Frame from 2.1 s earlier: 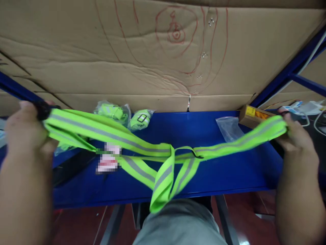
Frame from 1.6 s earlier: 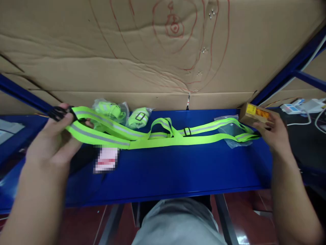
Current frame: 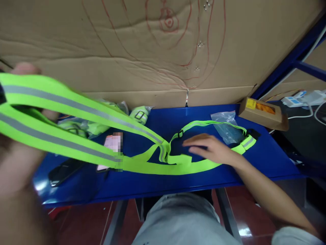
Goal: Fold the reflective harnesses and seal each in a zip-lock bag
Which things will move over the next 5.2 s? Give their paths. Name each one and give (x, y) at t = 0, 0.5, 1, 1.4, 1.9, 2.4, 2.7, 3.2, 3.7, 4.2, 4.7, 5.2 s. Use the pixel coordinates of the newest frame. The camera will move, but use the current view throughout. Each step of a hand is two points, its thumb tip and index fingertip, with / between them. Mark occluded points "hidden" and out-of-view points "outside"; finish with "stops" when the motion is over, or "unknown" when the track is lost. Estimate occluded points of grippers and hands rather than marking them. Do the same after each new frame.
neon green reflective harness: hidden (156, 151) (170, 151) (182, 142) (182, 143) (180, 143) (182, 141) (174, 130) (178, 124) (177, 126) (175, 126) (177, 124)
right hand: (194, 150)/(187, 146) (244, 132)/(257, 129) (244, 128)/(244, 112) (195, 134)/(181, 118) (194, 138)/(181, 120) (194, 138)/(181, 121) (191, 139)/(186, 116) (194, 128)/(180, 110) (178, 90)/(179, 93) (180, 104)/(180, 94) (185, 100)/(171, 97) (181, 110)/(181, 97)

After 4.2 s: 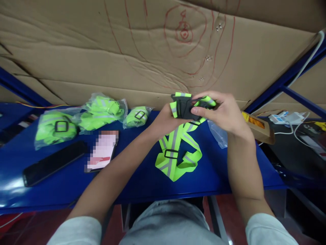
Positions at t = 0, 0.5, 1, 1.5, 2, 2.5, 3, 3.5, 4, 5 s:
neon green reflective harness: (183, 131) (183, 130) (183, 128) (180, 126) (185, 124) (175, 125) (187, 112) (188, 111) (184, 106) (175, 121)
left hand: (198, 120)/(195, 104) (185, 96)/(199, 104) (198, 119)/(199, 111) (187, 101)/(196, 106) (192, 115)/(193, 105) (181, 98)/(189, 101) (191, 111)/(187, 99) (191, 114)/(197, 111) (192, 114)/(192, 105) (176, 120)/(174, 116)
right hand: (191, 110)/(190, 101) (196, 106)/(183, 102) (189, 116)/(189, 103) (192, 115)/(183, 95) (187, 110)/(185, 97) (187, 119)/(176, 111) (187, 108)/(187, 92) (195, 106)/(185, 92) (193, 110)/(188, 97) (202, 115)/(203, 109)

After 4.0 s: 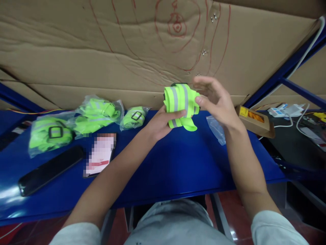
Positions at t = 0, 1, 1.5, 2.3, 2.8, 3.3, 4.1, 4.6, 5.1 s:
neon green reflective harness: (181, 104) (172, 120) (164, 126) (170, 130) (173, 131) (169, 126) (171, 129) (171, 127) (172, 131)
clear zip-lock bag: (216, 130) (220, 131) (198, 126) (192, 129) (189, 120) (180, 117) (182, 120) (184, 115) (185, 122)
left hand: (190, 112)/(190, 102) (174, 118)/(171, 115) (165, 124)/(165, 121) (169, 126)/(173, 127) (176, 133)/(169, 126) (173, 127)/(163, 125) (177, 131)/(165, 126) (174, 127)/(165, 127) (173, 129)/(173, 127)
right hand: (191, 108)/(184, 94) (201, 112)/(202, 105) (188, 134)/(183, 135) (183, 141)/(178, 141) (187, 133)/(187, 131) (185, 132)/(186, 132) (183, 130)/(184, 133) (179, 135)/(182, 137) (181, 136)/(181, 134)

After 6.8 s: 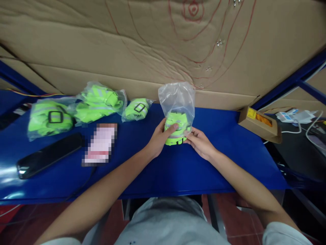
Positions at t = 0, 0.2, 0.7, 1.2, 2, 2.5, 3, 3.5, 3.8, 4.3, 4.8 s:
neon green reflective harness: (177, 129) (177, 129) (170, 116) (180, 120) (182, 129) (174, 127) (181, 158) (175, 156) (175, 156) (176, 156) (178, 159)
clear zip-lock bag: (177, 107) (174, 108) (163, 106) (180, 119) (183, 129) (175, 128) (180, 155) (175, 153) (176, 154) (176, 153) (178, 156)
left hand: (179, 124)/(177, 119) (181, 126)/(178, 122) (173, 119)/(174, 118) (189, 136)/(187, 133) (182, 138)/(183, 124) (182, 144)/(192, 137) (186, 134)/(189, 137) (180, 129)/(185, 132) (180, 128)/(186, 133) (180, 127)/(186, 132) (183, 131)/(187, 135)
right hand: (183, 132)/(179, 132) (181, 135)/(182, 132) (183, 132)/(174, 135) (186, 131)/(180, 123) (186, 145)/(184, 126) (172, 160)/(175, 149) (189, 140)/(193, 136) (193, 136)/(194, 138) (192, 138)/(195, 139) (194, 137)/(199, 138) (191, 137)/(195, 139)

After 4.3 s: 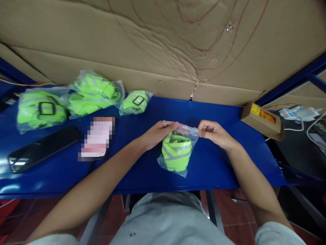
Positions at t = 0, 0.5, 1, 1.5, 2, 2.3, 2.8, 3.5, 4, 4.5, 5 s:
neon green reflective harness: (176, 152) (179, 155) (181, 151) (182, 153) (182, 150) (182, 150) (183, 151) (184, 152) (184, 157) (184, 159) (184, 160)
clear zip-lock bag: (177, 150) (179, 152) (181, 148) (181, 149) (182, 148) (182, 147) (183, 148) (183, 149) (183, 154) (183, 156) (183, 157)
left hand: (182, 123)/(188, 128) (185, 126)/(189, 131) (181, 123)/(180, 126) (182, 124)/(182, 128) (180, 121)/(182, 123) (181, 122)/(182, 123) (180, 124)/(177, 125) (182, 126)/(179, 126) (184, 130)/(181, 131) (183, 132)/(180, 133) (186, 134)/(183, 134)
right hand: (196, 133)/(201, 134) (193, 133)/(197, 135) (196, 132)/(201, 133) (193, 133)/(196, 134) (195, 132)/(196, 132) (194, 131)/(196, 133) (195, 131)/(196, 132) (191, 132)/(192, 131) (190, 134)/(191, 135) stops

